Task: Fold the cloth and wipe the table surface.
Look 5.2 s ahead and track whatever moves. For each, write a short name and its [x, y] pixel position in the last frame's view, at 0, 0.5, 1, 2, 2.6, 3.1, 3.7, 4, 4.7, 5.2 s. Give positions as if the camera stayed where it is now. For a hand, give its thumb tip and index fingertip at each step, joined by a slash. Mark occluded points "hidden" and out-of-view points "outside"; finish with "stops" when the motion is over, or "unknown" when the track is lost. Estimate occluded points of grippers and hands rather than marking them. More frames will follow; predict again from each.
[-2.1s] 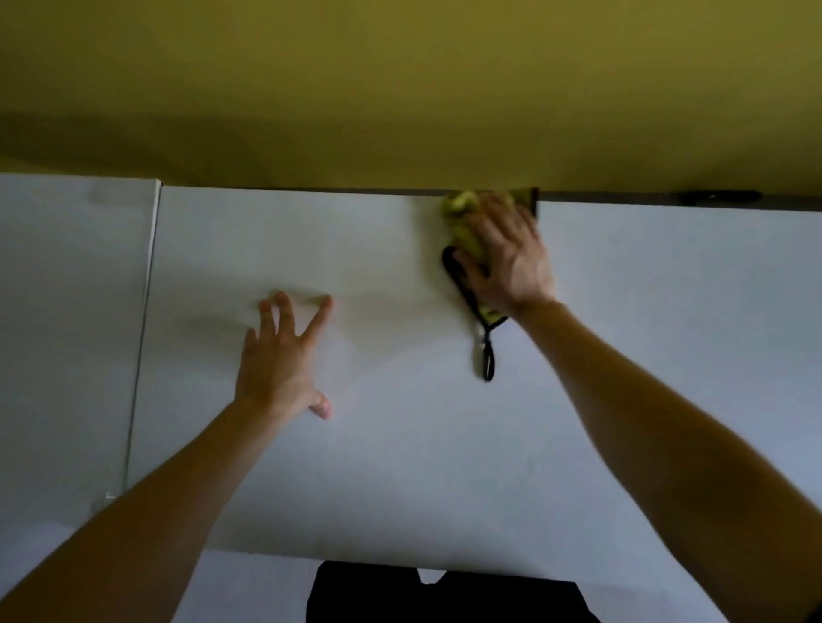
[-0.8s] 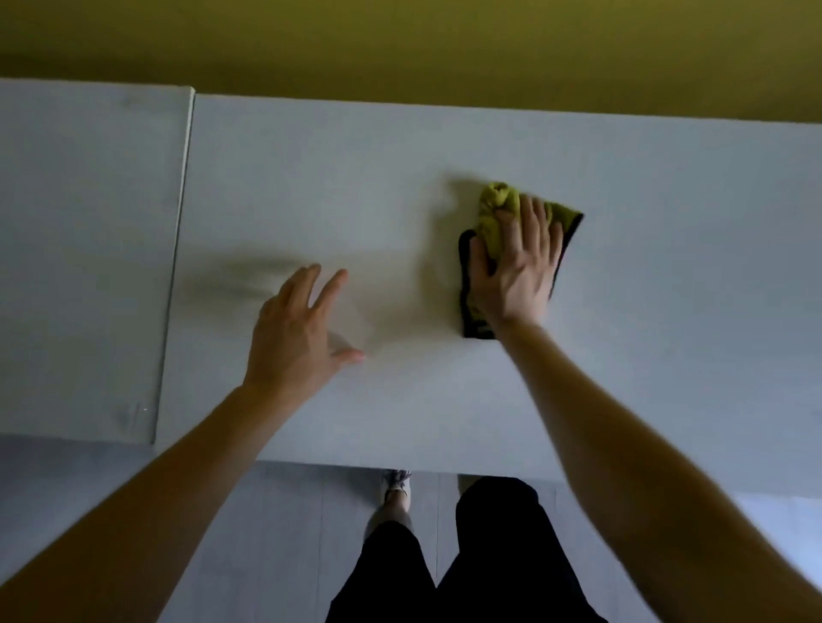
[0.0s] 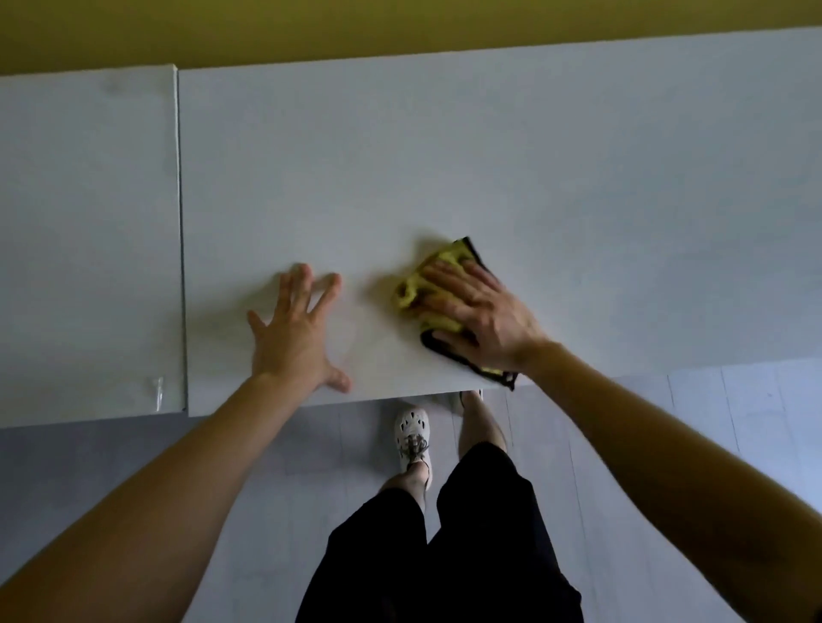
yellow cloth with black trim: [452, 306] [477, 330] [485, 349] [554, 297] [576, 205] [583, 161] [657, 94] [478, 116] [621, 66] [583, 81]
left hand: [357, 391]/[332, 269] [355, 396]/[335, 273] [354, 394]/[334, 273] [484, 196]/[478, 163] [461, 200]/[446, 158] [454, 200]/[444, 161] [456, 204]/[442, 166] [454, 206]/[440, 170] [458, 211]/[441, 173] [461, 221]/[467, 174]
right hand: [430, 323]/[422, 285] [453, 350]/[453, 317] [465, 365]/[468, 322] [536, 324]/[525, 284] [565, 231]/[549, 201] [564, 175]/[555, 147] [628, 90]/[643, 65] [459, 135]/[449, 103] [597, 68]/[610, 35] [555, 88]/[560, 63]

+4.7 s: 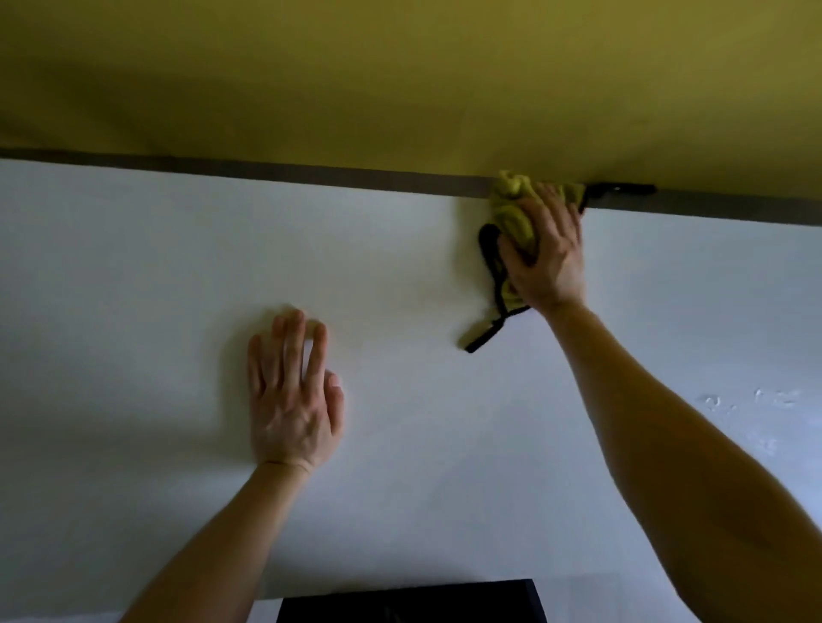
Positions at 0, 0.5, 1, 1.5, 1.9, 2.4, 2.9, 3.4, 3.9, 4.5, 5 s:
yellow cloth with black trim: [529, 234] [484, 246] [518, 274] [505, 294] [565, 306] [570, 335] [563, 377] [548, 463] [547, 505] [534, 529] [530, 544]
left hand: [325, 371]/[310, 325] [328, 381]/[340, 330] [449, 386]/[455, 347] [452, 385]/[457, 347] [452, 386]/[458, 347] [452, 385]/[457, 347] [455, 384]/[461, 346] [461, 386]/[463, 349] [465, 567]/[460, 447] [467, 563]/[460, 446] [460, 545]/[470, 485]
right hand: [503, 231]/[523, 194] [451, 252]/[464, 217] [492, 282]/[501, 227] [470, 309]/[473, 263] [529, 296]/[545, 266] [538, 324]/[555, 293] [533, 365]/[553, 336] [518, 454]/[538, 423] [514, 489]/[538, 460] [497, 559]/[507, 512] [540, 512]/[527, 483]

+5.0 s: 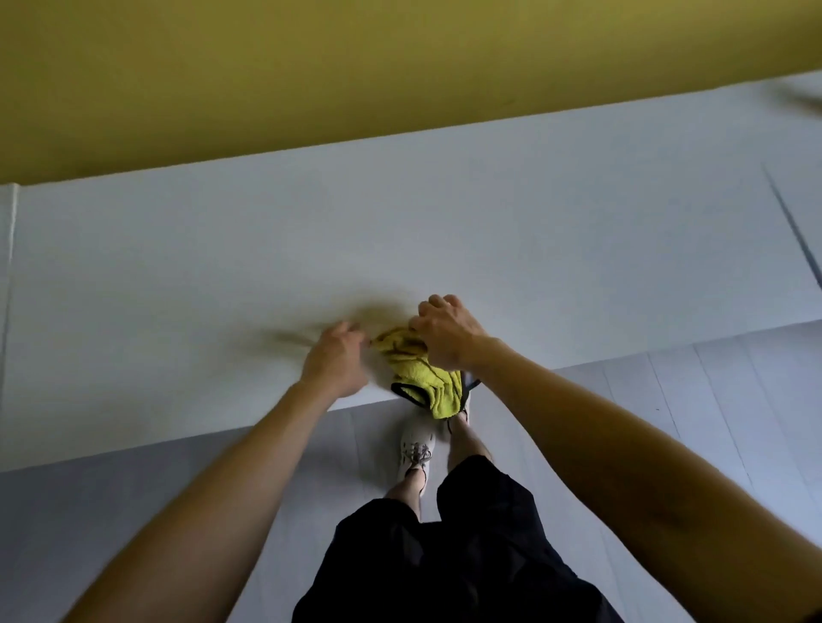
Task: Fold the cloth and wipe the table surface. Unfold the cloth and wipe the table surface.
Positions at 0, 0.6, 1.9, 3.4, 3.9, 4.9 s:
yellow cloth with black trim: [424, 370] [500, 308] [530, 311] [576, 240] [574, 223] [568, 162]
left hand: [364, 375]/[370, 335] [467, 316]/[448, 309] [495, 382]/[431, 291] [497, 386]/[430, 296] [498, 384]/[432, 295] [462, 267]/[411, 190]
right hand: [421, 337]/[413, 324] [507, 298]/[516, 293] [521, 352]/[501, 303] [550, 254]/[560, 210] [546, 232]/[559, 193] [549, 168]/[562, 131]

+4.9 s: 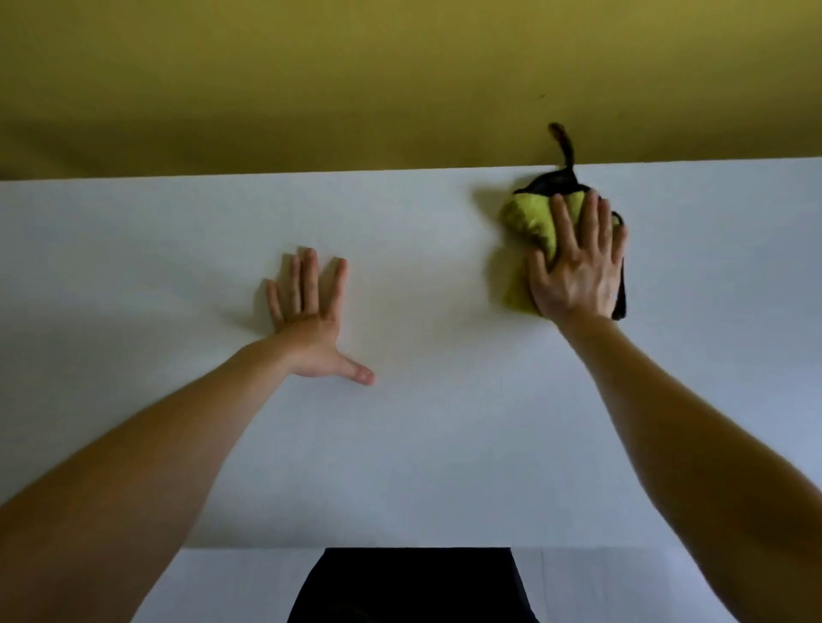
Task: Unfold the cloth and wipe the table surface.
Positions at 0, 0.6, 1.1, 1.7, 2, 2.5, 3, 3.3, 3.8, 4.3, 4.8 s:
yellow cloth with black trim: [563, 247] [557, 223] [585, 214] [568, 198] [382, 222] [438, 244] [596, 225] [600, 221] [532, 259] [577, 238] [606, 249]
left hand: [380, 381]/[333, 258] [377, 382]/[333, 261] [380, 380]/[334, 262] [380, 380]/[333, 262] [382, 379]/[332, 260] [380, 380]/[330, 259] [513, 417]/[477, 278] [522, 414]/[472, 281] [523, 414]/[473, 279] [517, 416]/[470, 282] [516, 416]/[471, 281]
right hand: [533, 251]/[564, 198] [524, 221]/[569, 173] [555, 208]/[595, 163] [534, 193]/[569, 152] [363, 242]/[357, 186] [406, 267]/[412, 207] [560, 249]/[585, 188] [585, 240]/[581, 178] [502, 279]/[502, 222] [544, 254]/[561, 196] [574, 274]/[574, 207]

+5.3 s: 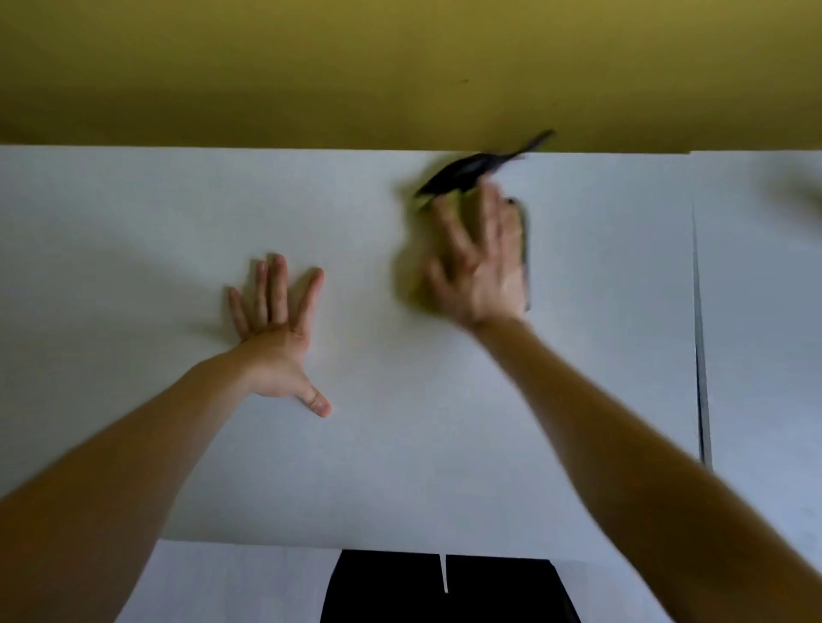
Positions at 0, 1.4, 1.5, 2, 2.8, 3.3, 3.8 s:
yellow cloth with black trim: [469, 238] [472, 350] [400, 397] [437, 433] [380, 486] [474, 486] [479, 375]
left hand: [335, 418]/[307, 269] [269, 445]/[269, 408] [264, 444]/[268, 408] [266, 442]/[265, 409] [273, 447]/[277, 414] [372, 356]/[371, 327] [376, 358]/[375, 326]
right hand: [433, 253]/[446, 193] [444, 368]/[476, 308] [374, 418]/[391, 358] [395, 444]/[429, 390] [349, 514]/[354, 456] [451, 511]/[451, 447] [459, 407]/[457, 345]

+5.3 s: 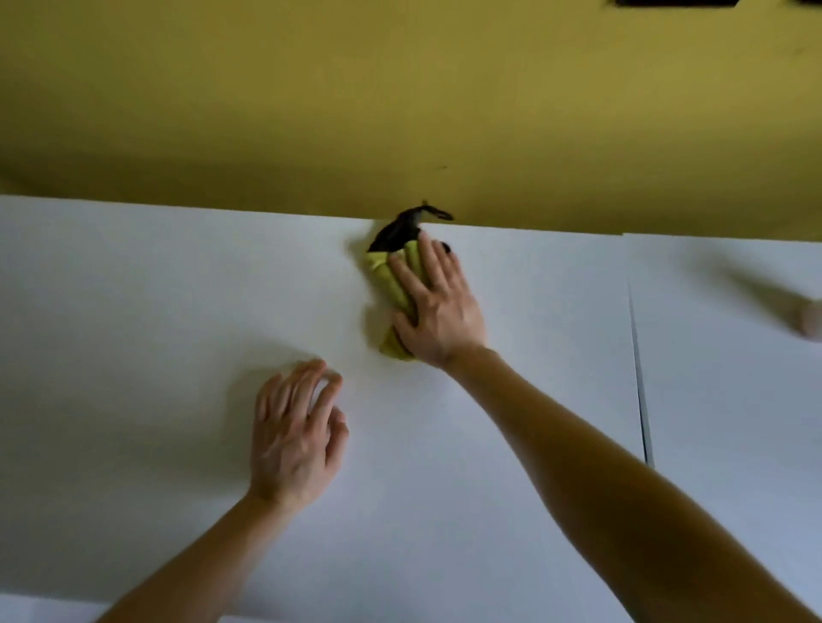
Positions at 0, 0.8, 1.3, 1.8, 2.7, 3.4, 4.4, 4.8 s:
yellow cloth with black trim: [411, 285] [453, 244] [481, 240] [511, 254] [601, 395] [611, 500] [688, 552] [696, 532]
left hand: [333, 407]/[332, 378] [405, 299]/[393, 264] [402, 290]/[392, 256] [404, 290]/[396, 254] [457, 446]/[488, 318] [459, 448]/[496, 318] [579, 559]/[604, 422] [582, 562]/[609, 424]
right hand: [395, 312]/[397, 253] [449, 252]/[456, 208] [476, 251]/[486, 205] [507, 262]/[518, 217] [571, 403]/[618, 360] [578, 503]/[631, 460] [657, 543]/[709, 504] [663, 520]/[713, 487]

